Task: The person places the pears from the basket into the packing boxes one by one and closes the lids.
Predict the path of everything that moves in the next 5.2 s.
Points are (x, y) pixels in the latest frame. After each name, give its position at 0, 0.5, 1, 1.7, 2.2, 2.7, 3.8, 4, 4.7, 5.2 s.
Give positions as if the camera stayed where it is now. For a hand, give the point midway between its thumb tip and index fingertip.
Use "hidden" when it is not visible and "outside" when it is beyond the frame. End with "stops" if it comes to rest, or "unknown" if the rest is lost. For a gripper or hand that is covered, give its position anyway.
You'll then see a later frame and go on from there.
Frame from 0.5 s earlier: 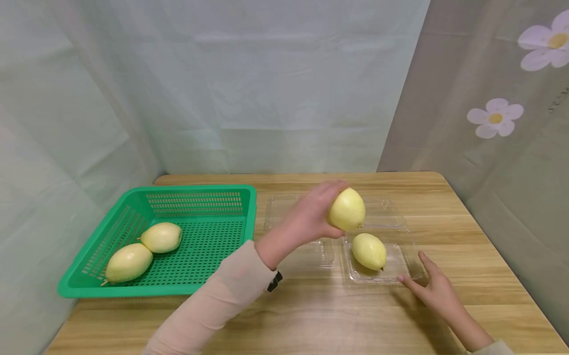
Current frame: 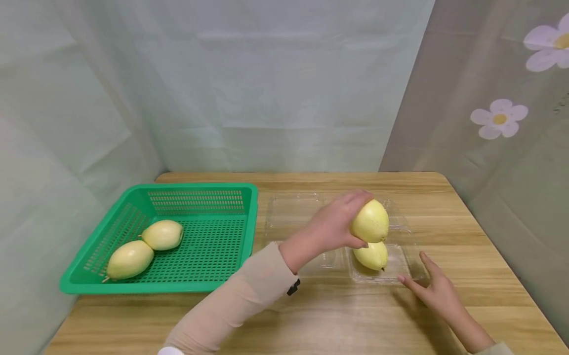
pale yellow pear: (370, 221) (386, 233) (400, 246) (407, 259) (406, 258) (408, 260) (400, 260) stops
left hand: (362, 223) (378, 235) (391, 246) (399, 259) (399, 260) (399, 262) (392, 260) stops

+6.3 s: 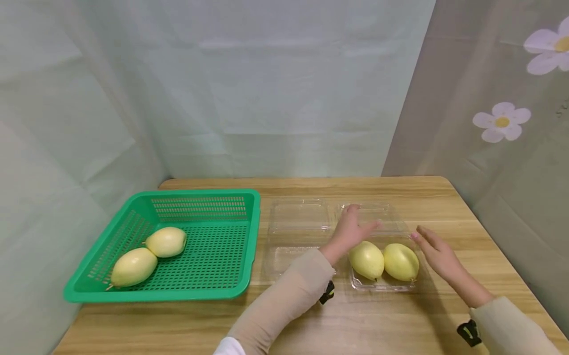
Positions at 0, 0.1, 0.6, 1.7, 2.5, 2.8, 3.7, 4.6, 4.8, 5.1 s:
left hand: (361, 212) (355, 208) (337, 204) (330, 204) (328, 199) (328, 197) (331, 203) (340, 206) stops
right hand: (408, 230) (409, 227) (403, 219) (406, 217) (410, 212) (412, 210) (418, 210) (420, 215) stops

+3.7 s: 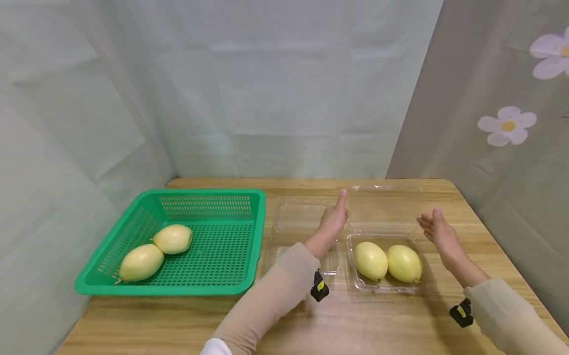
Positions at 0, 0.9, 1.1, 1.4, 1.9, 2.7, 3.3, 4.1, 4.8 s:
clear plastic clamshell box: (387, 242) (390, 247) (390, 248) (391, 248) (391, 252) (392, 259) stops
left hand: (335, 204) (344, 207) (345, 209) (346, 211) (348, 221) (352, 241) (351, 252) (358, 272) (358, 282)
right hand: (422, 213) (424, 217) (424, 217) (428, 216) (432, 224) (437, 244) (434, 258) (432, 268) (425, 274)

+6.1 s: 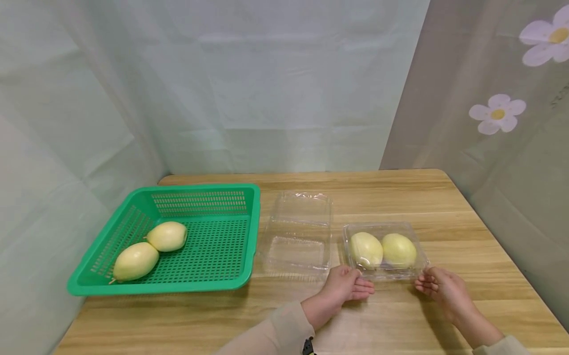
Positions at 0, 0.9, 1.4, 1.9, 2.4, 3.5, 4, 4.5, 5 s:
pale yellow pear: (399, 250) (400, 250) (411, 246) (423, 247) stops
pale yellow pear: (366, 250) (367, 249) (378, 245) (389, 245) stops
clear plastic clamshell box: (385, 251) (386, 250) (397, 247) (409, 246) stops
left hand: (353, 279) (351, 276) (363, 272) (376, 269) (379, 267) (352, 240) (318, 218) (296, 224) (281, 230)
right hand: (413, 274) (415, 272) (425, 268) (439, 267) (441, 267) (455, 243) (430, 232) (397, 230) (356, 244)

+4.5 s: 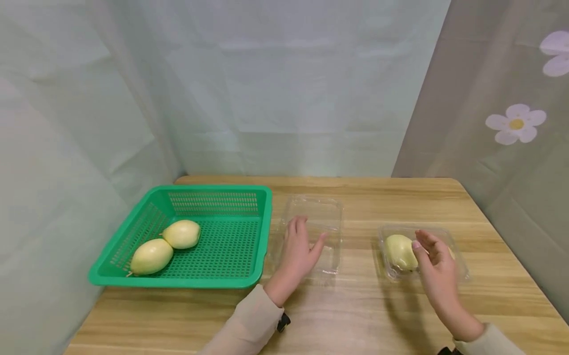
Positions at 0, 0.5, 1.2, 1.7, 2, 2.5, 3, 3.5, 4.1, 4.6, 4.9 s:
clear plastic clamshell box: (310, 240) (310, 240) (311, 241) (313, 240) (322, 241) (330, 242) stops
left hand: (306, 226) (291, 233) (284, 238) (286, 242) (293, 246) (302, 259) (303, 261) (302, 262) (304, 259) (302, 250) (294, 242)
right hand: (409, 237) (366, 250) (333, 266) (334, 267) (342, 265) (353, 265) stops

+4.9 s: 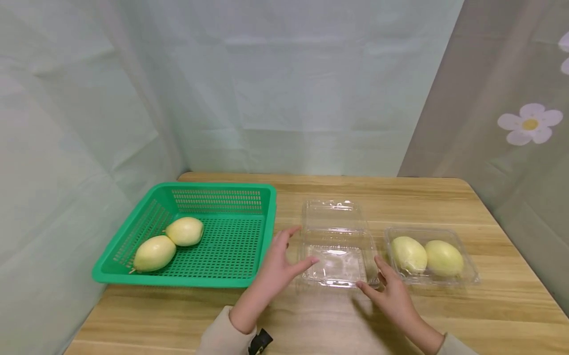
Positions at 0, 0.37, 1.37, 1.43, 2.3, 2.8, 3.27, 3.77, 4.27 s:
left hand: (298, 243) (282, 230) (214, 209) (209, 208) (173, 220) (160, 234) (154, 250) (152, 254) (152, 254)

